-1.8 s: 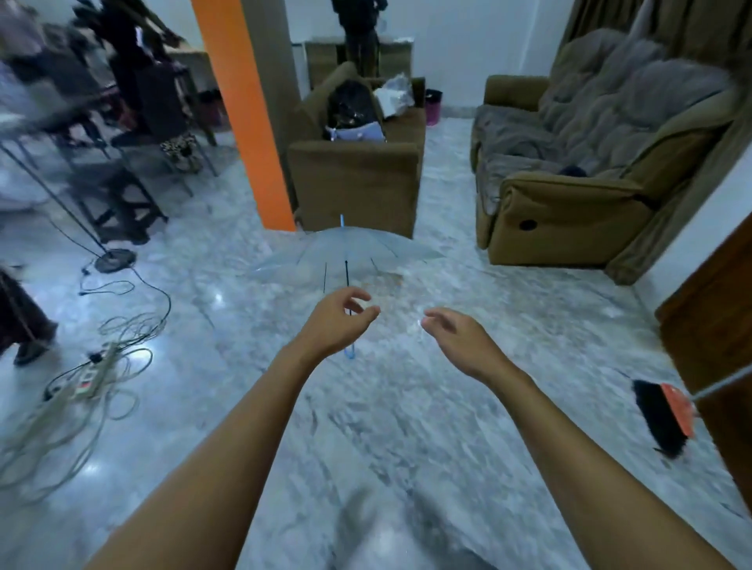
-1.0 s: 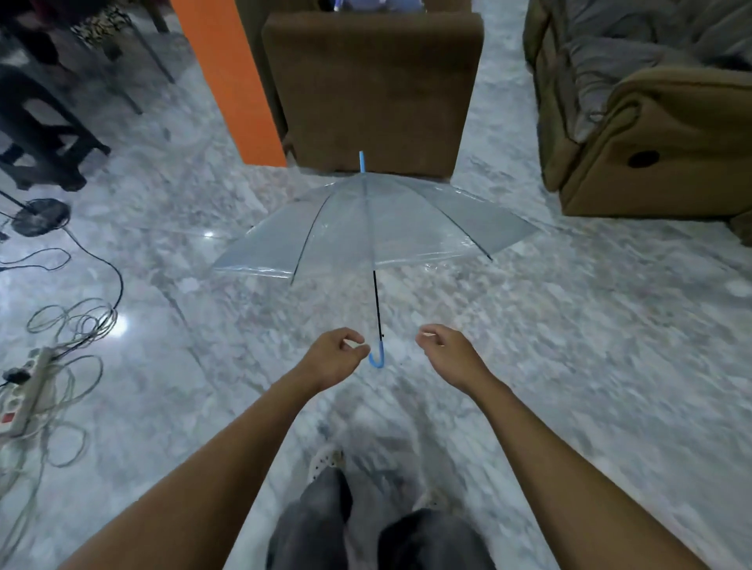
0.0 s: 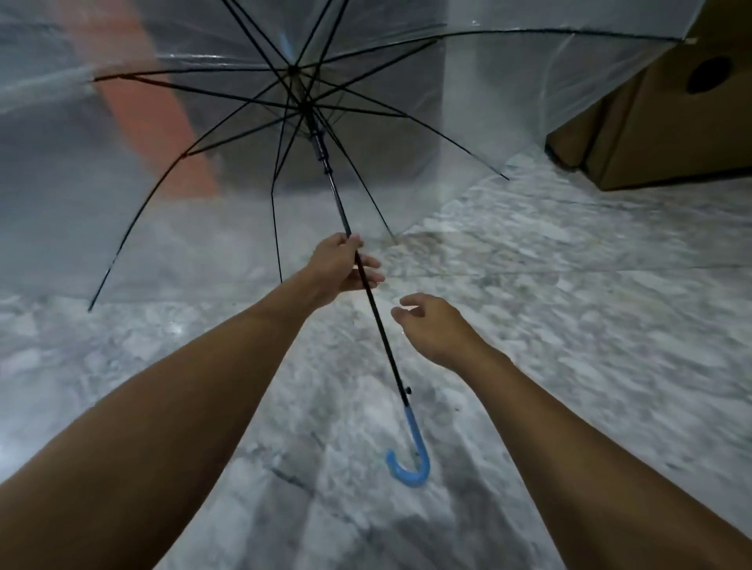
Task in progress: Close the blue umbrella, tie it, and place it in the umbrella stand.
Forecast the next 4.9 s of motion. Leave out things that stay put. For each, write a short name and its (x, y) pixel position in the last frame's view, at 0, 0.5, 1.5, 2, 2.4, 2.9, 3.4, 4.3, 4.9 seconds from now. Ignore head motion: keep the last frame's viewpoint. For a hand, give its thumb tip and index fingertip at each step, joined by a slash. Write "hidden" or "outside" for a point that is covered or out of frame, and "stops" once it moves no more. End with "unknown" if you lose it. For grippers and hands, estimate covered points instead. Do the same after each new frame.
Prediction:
translucent blue umbrella: (320, 143) (310, 150) (311, 103) (260, 112) (283, 107) (246, 68) outside (385, 63) (342, 120)
left hand: (357, 239)/(364, 248) (338, 171)/(362, 191) (341, 125)/(358, 148) (297, 135)/(317, 144) (328, 147)/(340, 166) (301, 110)/(325, 129) (376, 85)/(407, 118) (431, 166)/(453, 199) (375, 208)/(359, 106)
right hand: (392, 305)/(398, 298) (409, 255)/(410, 292) (391, 213)/(387, 242) (426, 240)/(434, 287) (373, 229)/(369, 260) (416, 226)/(430, 278) (410, 162)/(409, 224) (447, 183)/(427, 227) (447, 194)/(488, 246)

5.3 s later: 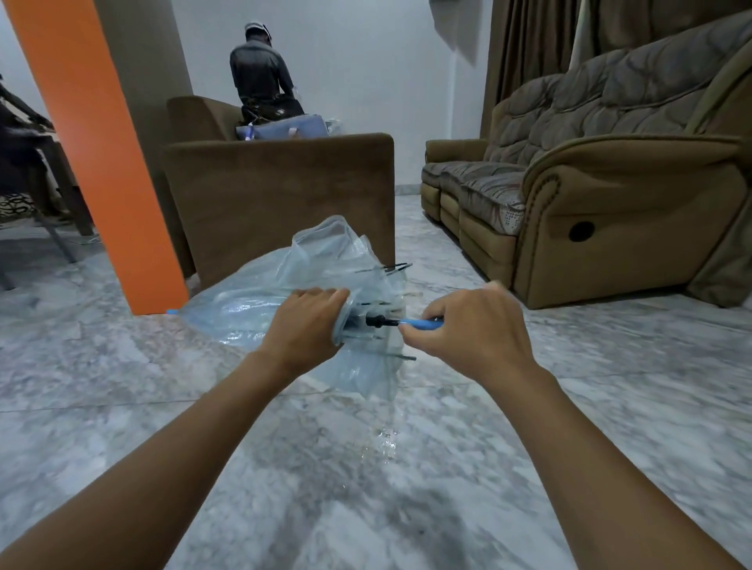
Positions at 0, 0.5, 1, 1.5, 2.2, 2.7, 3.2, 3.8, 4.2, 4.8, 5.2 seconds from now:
translucent blue umbrella: (308, 300) (356, 210) outside hidden hidden hidden hidden hidden hidden hidden hidden
left hand: (347, 336)/(340, 315) (389, 148)/(381, 139) outside unknown
right hand: (400, 317)/(423, 328) (399, 192)/(402, 172) outside unknown

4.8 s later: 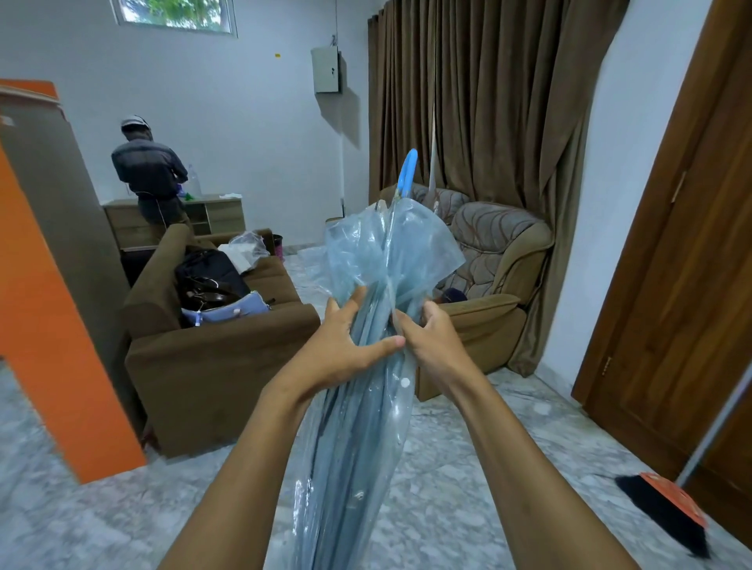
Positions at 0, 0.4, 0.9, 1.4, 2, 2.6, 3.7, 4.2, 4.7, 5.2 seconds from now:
translucent blue umbrella: (369, 358) (369, 360) (364, 357) (358, 358) (359, 363) (359, 362) (413, 351) (388, 357) (373, 357) (377, 350)
left hand: (408, 339)/(372, 279) (406, 336)/(383, 287) (376, 320)/(369, 291) (358, 312)/(354, 282) (356, 306)/(320, 266) (353, 316)/(332, 273) (426, 326)/(405, 285) (413, 342)/(377, 286) (380, 336)/(358, 292) (383, 319)/(375, 301)
right hand: (391, 305)/(387, 302) (385, 305)/(386, 291) (394, 291)/(400, 298) (384, 297)/(387, 308) (407, 300)/(404, 318) (398, 310)/(392, 319) (428, 299)/(427, 309) (402, 306)/(395, 310) (401, 310)/(396, 320) (415, 311)/(405, 310)

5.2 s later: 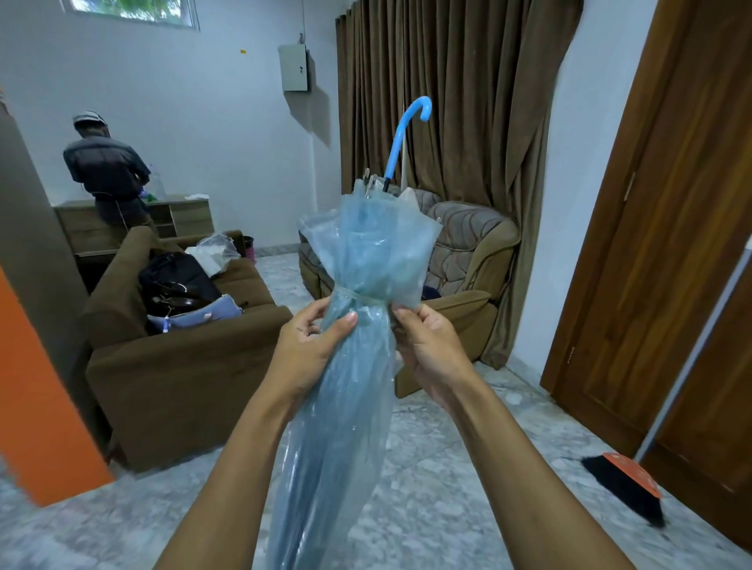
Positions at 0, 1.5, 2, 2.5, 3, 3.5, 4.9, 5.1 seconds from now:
translucent blue umbrella: (356, 347) (374, 360) (380, 375) (362, 386) (370, 376) (368, 355) (387, 323) (382, 323)
left hand: (361, 316)/(353, 299) (370, 285)/(362, 262) (379, 323)/(371, 299) (333, 264)/(327, 275) (385, 363)/(370, 330) (408, 358)/(363, 300) (392, 301)/(385, 265) (410, 317)/(383, 262)
right hand: (392, 307)/(382, 306) (380, 307)/(388, 324) (378, 322)/(383, 335) (365, 342)/(369, 353) (382, 320)/(383, 330) (376, 303)/(375, 317) (396, 280)/(408, 291) (407, 284)/(405, 287)

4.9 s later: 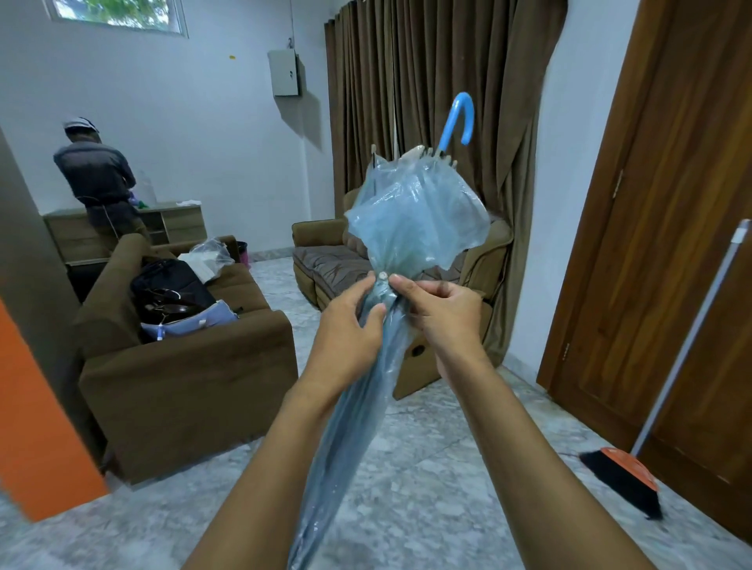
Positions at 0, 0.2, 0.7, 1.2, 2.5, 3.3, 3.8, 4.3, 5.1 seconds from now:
translucent blue umbrella: (382, 323) (377, 323) (380, 326) (472, 323) outside outside outside outside outside
left hand: (386, 301)/(379, 265) (405, 316)/(377, 263) (395, 316)/(383, 271) (487, 317)/(471, 278) outside outside outside outside outside
right hand: (390, 280)/(402, 290) (401, 284)/(399, 287) (412, 288)/(399, 288) (501, 291)/(479, 298) outside outside outside outside outside

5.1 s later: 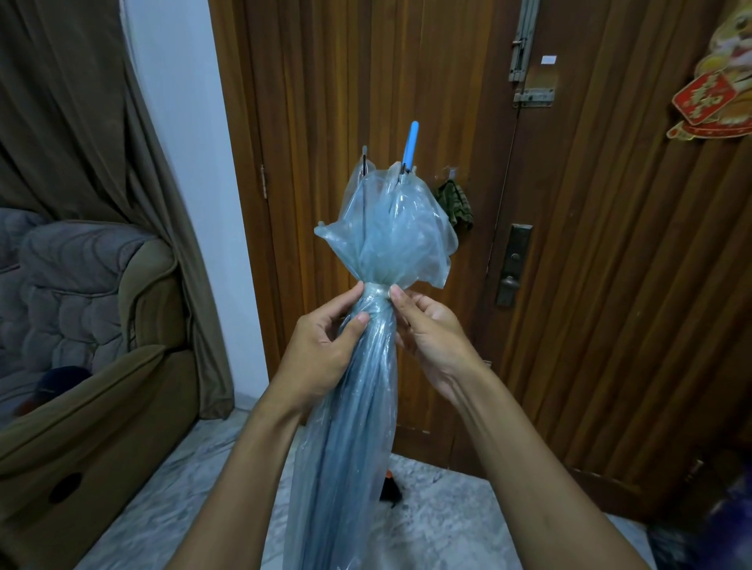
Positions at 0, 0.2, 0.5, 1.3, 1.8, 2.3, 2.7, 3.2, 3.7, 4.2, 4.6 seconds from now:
translucent blue umbrella: (365, 337) (365, 341) (362, 344) (606, 355) outside outside outside outside outside outside outside
left hand: (368, 315)/(365, 278) (368, 320)/(364, 283) (361, 322)/(356, 286) (603, 351)/(609, 339) outside outside outside outside (751, 456)/(736, 444) outside/(740, 445) (747, 462)/(741, 452)
right hand: (388, 288)/(378, 294) (388, 291)/(376, 294) (383, 292)/(384, 290) (621, 332)/(628, 325) outside outside outside outside outside outside outside

